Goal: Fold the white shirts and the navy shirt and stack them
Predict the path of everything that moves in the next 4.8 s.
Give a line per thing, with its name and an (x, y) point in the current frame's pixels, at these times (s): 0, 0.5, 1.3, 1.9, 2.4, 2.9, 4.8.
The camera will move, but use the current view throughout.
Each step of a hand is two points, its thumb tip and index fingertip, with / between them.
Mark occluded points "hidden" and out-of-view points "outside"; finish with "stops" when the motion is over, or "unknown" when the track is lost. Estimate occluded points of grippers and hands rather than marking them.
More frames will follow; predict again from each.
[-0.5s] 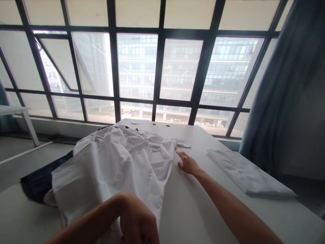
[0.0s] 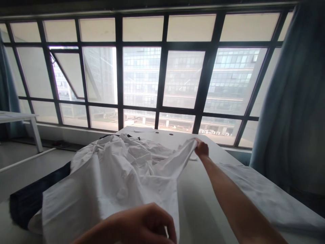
white long-sleeved shirt: (127, 180) (145, 190) (173, 218) (171, 197) (169, 192) (169, 178) (171, 189)
left hand: outside outside/(217, 233) (153, 194)/(153, 181) (155, 151)/(151, 152) (143, 163)/(143, 162) (149, 132)/(147, 131) (169, 158)/(168, 159)
right hand: (194, 144)/(193, 140) (214, 157)/(216, 159) unknown

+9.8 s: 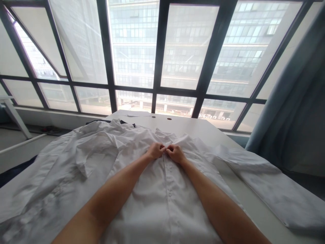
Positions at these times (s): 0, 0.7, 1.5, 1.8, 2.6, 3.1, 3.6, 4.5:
white long-sleeved shirt: (167, 190) (167, 184) (166, 185) (167, 186) (170, 205) stops
left hand: (165, 148)/(166, 151) (165, 147)/(166, 149) (165, 147)/(166, 148) (165, 147)/(166, 148) (165, 167)/(165, 169) (166, 164)/(163, 170) (170, 164)/(167, 169) (172, 164)/(168, 169)
right hand: (167, 149)/(166, 151) (168, 147)/(168, 150) (167, 147)/(167, 150) (166, 148)/(166, 150) (169, 167)/(169, 171) (170, 167)/(169, 167) stops

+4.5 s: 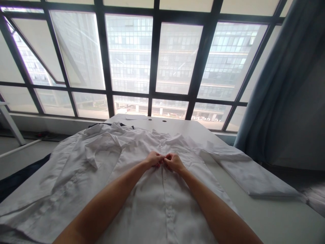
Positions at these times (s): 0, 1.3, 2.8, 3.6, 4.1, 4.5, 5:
white long-sleeved shirt: (165, 188) (164, 202) hidden (168, 206) (171, 208) (168, 194) (167, 185)
left hand: (166, 157)/(163, 161) (150, 191)/(150, 175) unknown
right hand: (163, 159)/(164, 160) (171, 178)/(172, 167) (177, 178)/(179, 168) (182, 171)/(179, 165) (195, 171)/(193, 174) unknown

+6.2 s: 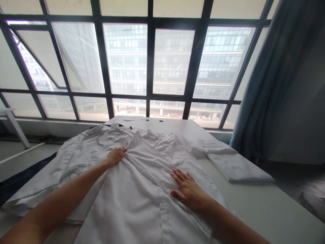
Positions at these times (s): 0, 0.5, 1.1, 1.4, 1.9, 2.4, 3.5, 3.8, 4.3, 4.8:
white long-sleeved shirt: (155, 186) (150, 195) (150, 186) (152, 180) (152, 176) (151, 179) (151, 183) (151, 185) (150, 188) (148, 184)
right hand: (169, 192)/(169, 174) (165, 206)/(167, 181) (166, 176)/(168, 169) (167, 175)/(169, 174) (175, 179)/(171, 167) (155, 193)/(153, 174) (157, 191)/(155, 174) (156, 191)/(155, 175) (189, 151)/(194, 151) (199, 137)/(205, 137)

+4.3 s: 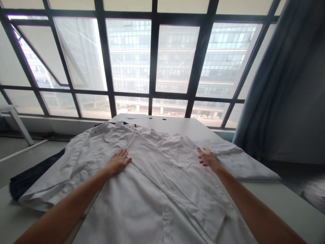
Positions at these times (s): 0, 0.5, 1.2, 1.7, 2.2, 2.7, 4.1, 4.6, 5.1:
white long-sleeved shirt: (157, 185) (156, 182) (156, 186) (152, 186) (156, 186) (156, 186) (156, 186) (155, 180) (152, 172)
left hand: (130, 160)/(129, 153) (130, 160)/(130, 153) (129, 157)/(131, 152) (139, 168)/(134, 169) unknown
right hand: (196, 150)/(201, 149) (206, 135)/(211, 136) (169, 167)/(168, 157) (168, 165)/(163, 165) (190, 154)/(185, 150) (196, 156)/(193, 152) (194, 158)/(190, 160) (177, 145)/(178, 143) (179, 137)/(179, 138)

